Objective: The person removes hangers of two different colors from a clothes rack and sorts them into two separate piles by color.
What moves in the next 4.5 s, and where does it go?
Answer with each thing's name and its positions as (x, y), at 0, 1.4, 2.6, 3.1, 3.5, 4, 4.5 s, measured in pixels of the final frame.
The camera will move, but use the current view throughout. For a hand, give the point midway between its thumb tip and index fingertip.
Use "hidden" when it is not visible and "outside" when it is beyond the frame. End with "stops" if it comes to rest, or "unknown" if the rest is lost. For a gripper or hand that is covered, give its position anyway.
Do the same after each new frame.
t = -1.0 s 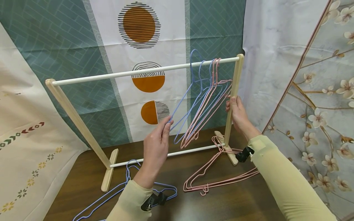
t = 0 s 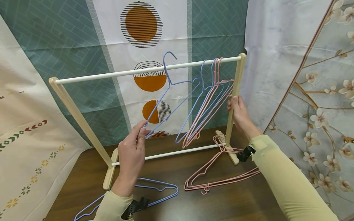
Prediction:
blue wire hanger: (171, 98) (145, 111) (140, 131) (136, 140) (136, 150) (135, 158) (132, 168)
left hand: (144, 126) (107, 143) (98, 158) (94, 164) (92, 170) (92, 178) (87, 187)

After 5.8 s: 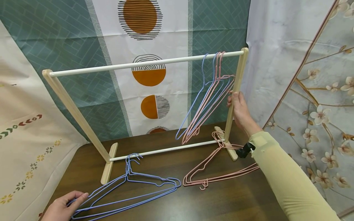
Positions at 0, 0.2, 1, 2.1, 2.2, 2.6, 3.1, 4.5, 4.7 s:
left hand: (86, 196) (84, 199) (87, 202) (116, 159) (119, 157) (134, 145) (152, 137) (181, 126) (182, 126)

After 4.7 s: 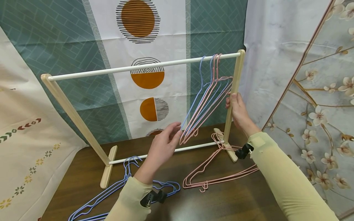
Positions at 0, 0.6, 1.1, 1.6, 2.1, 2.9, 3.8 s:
blue wire hanger: (200, 100) (201, 100) (201, 101) (202, 101) (200, 95) (185, 93) (161, 99)
left hand: (180, 128) (182, 126) (183, 125) (181, 123) (178, 121) (162, 123) (135, 131)

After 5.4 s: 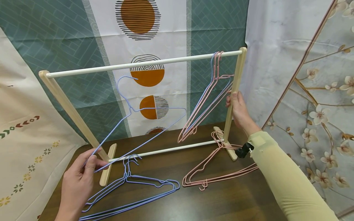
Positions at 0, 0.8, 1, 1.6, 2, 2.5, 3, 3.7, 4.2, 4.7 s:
blue wire hanger: (135, 126) (133, 142) (132, 147) (127, 158) (126, 166) (128, 176) (128, 178) (128, 183) stops
left hand: (96, 153) (91, 162) (90, 166) (85, 174) (83, 180) (86, 185) (85, 187) (88, 193) (89, 198) (98, 176)

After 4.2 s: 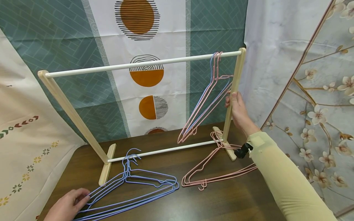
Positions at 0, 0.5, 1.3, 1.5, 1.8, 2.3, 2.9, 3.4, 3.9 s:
left hand: (88, 198) (97, 176) (131, 143) (141, 138) (156, 132) (172, 124) (187, 120) (192, 123) (185, 117)

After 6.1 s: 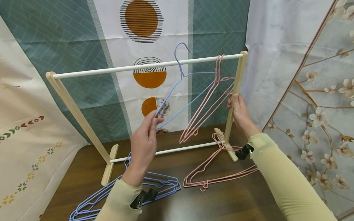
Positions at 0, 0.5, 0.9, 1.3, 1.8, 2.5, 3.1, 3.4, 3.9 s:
blue wire hanger: (183, 91) (170, 91) (163, 97) (152, 103) (139, 115) (129, 141) (125, 154) (127, 161) (130, 172)
left hand: (156, 116) (141, 119) (132, 124) (118, 130) (103, 142) (89, 161) (86, 173) (87, 177) (89, 183)

